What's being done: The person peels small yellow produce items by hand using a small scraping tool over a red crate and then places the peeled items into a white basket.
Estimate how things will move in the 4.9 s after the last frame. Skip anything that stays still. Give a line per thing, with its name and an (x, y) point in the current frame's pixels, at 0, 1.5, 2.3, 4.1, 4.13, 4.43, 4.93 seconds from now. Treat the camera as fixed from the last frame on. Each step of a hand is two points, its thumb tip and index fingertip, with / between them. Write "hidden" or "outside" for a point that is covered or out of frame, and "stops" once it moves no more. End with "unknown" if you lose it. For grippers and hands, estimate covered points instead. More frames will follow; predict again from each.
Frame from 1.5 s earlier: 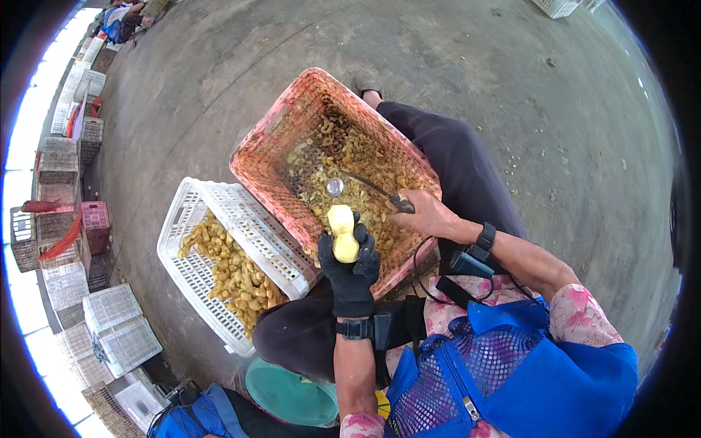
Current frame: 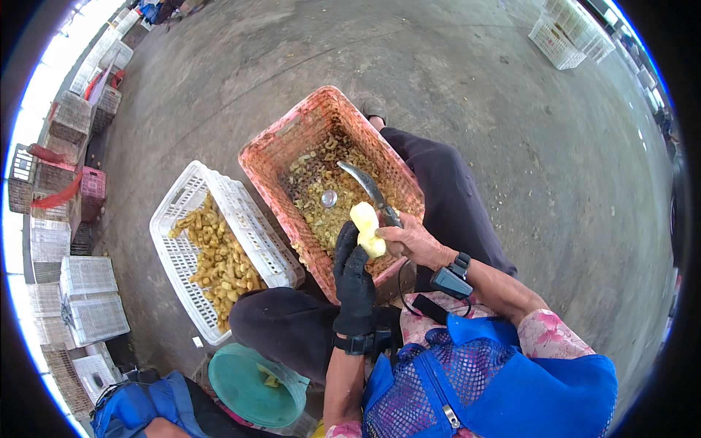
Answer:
peeled pale yellow ginger piece: (368, 230) (350, 227) (335, 235) (334, 232) (337, 230) (349, 228) (348, 238)
curved knife with black handle: (375, 193) (358, 180) (350, 191) (345, 190) (343, 194) (356, 191) (358, 195)
left hand: (364, 245)/(360, 223) (359, 235)/(332, 213) (324, 235)/(323, 215) (311, 212)/(340, 205) (313, 213)/(338, 205) (319, 225)/(339, 219) (321, 264)/(314, 241)
right hand: (381, 226)/(379, 222) (365, 221)/(362, 206) (357, 233)/(358, 213) (360, 219)/(365, 212) (358, 222)/(363, 212) (369, 220)/(366, 217) (375, 233)/(367, 228)

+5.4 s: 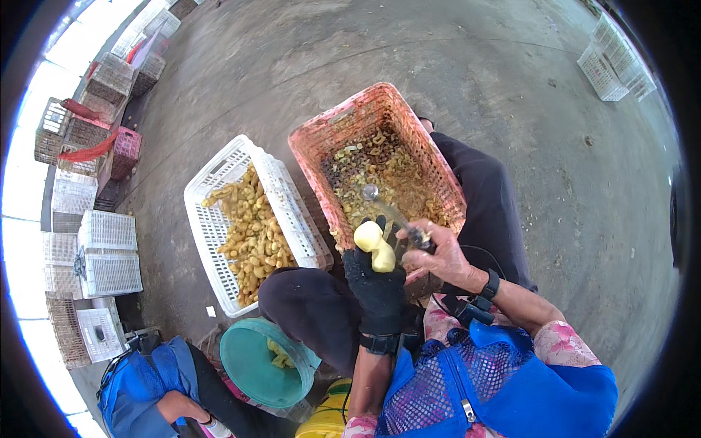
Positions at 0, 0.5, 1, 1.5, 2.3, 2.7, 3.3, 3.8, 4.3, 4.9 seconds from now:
peeled pale yellow ginger piece: (375, 246) (334, 269) (331, 295) (356, 269) (363, 257) (365, 255) (372, 247) (374, 247) (332, 279) hidden
curved knife with black handle: (401, 220) (405, 204) (374, 237) (373, 262) (376, 244) (382, 239) (391, 225) (386, 241) (384, 231) (363, 224)
left hand: (394, 250)/(375, 223) (313, 268)/(331, 234) (310, 291)/(338, 255) (340, 267)/(353, 239) (350, 251)/(363, 239) (352, 250)/(366, 239) (357, 243)/(372, 230) (366, 242)/(373, 231) (327, 275)/(333, 259) (254, 359)/(247, 355)
right hand: (410, 247)/(410, 227) (412, 235)/(410, 227) (388, 270)/(389, 263) (398, 281)/(402, 259) (394, 260)/(404, 256) (398, 258)/(404, 253) (407, 246)/(415, 242) (413, 249)/(417, 237) (394, 247)/(402, 249) (374, 239)/(381, 242)

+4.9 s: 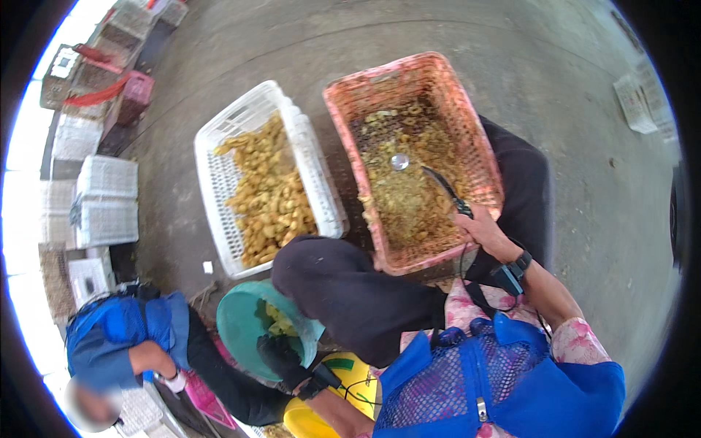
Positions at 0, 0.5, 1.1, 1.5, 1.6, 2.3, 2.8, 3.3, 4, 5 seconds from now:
curved knife with black handle: (449, 191) (465, 161) (455, 165) (456, 166) (444, 171) (415, 198) (414, 202) (414, 206) stops
round metal scraper: (400, 162) (400, 162) (400, 162) (400, 162) (400, 162) (400, 162) (400, 162) (400, 162) (400, 162) (396, 127)
knobby tan ginger piece: hidden hidden hidden hidden hidden (231, 177) (231, 177) (238, 168) (239, 160) (288, 141)
left hand: (275, 336)/(265, 328) (356, 168)/(347, 153) (362, 98)/(360, 99) (252, 147)/(255, 152) (248, 164)/(251, 165) (240, 160)/(238, 154) (246, 143)/(245, 152) (231, 154)/(226, 147) (235, 133)/(244, 130) (295, 109)/(302, 109)
right hand: (459, 210)/(466, 216) (493, 153)/(500, 162) (478, 132)/(485, 139) (435, 131)/(441, 136) (421, 141)/(425, 144) (375, 175)/(382, 169) (367, 172)/(375, 169) (361, 170)/(370, 168) (382, 122)/(387, 125) (376, 109)/(375, 103)

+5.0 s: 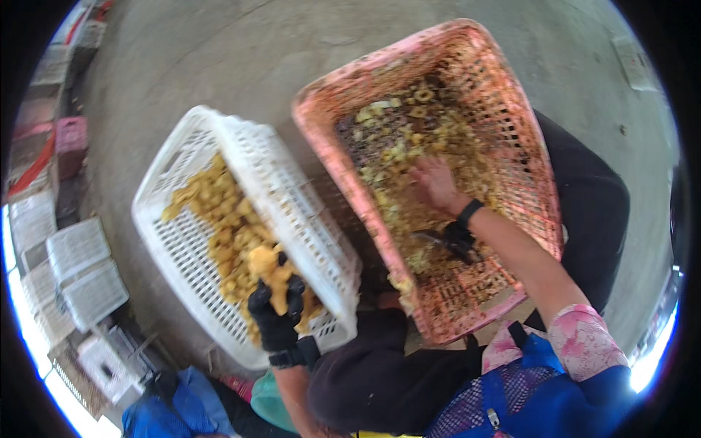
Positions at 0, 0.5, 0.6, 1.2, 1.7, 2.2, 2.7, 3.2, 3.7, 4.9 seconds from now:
round metal scraper: (439, 200) (462, 218) (461, 260) (511, 272) (479, 304) (488, 265) (478, 238) (467, 284) (472, 265) (505, 247)
knobby tan ginger piece: (271, 273) outside outside (541, 392) (522, 397) (520, 364) (528, 365) (506, 376) (514, 359) (527, 357)

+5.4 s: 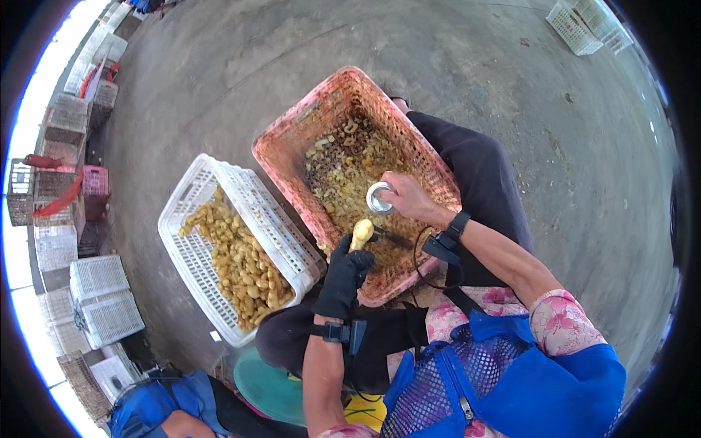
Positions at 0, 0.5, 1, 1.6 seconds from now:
round metal scraper: (380, 198) (375, 212) (374, 207) (350, 235)
knobby tan ginger piece: (360, 235) (359, 238) (364, 240) (341, 250)
left hand: (373, 255)/(373, 238) (373, 252)/(371, 230) (375, 252)/(373, 230) (360, 257)/(356, 242)
right hand: (384, 194)/(385, 188) (375, 209)/(375, 196) (372, 203)/(375, 194) (347, 230)/(351, 220)

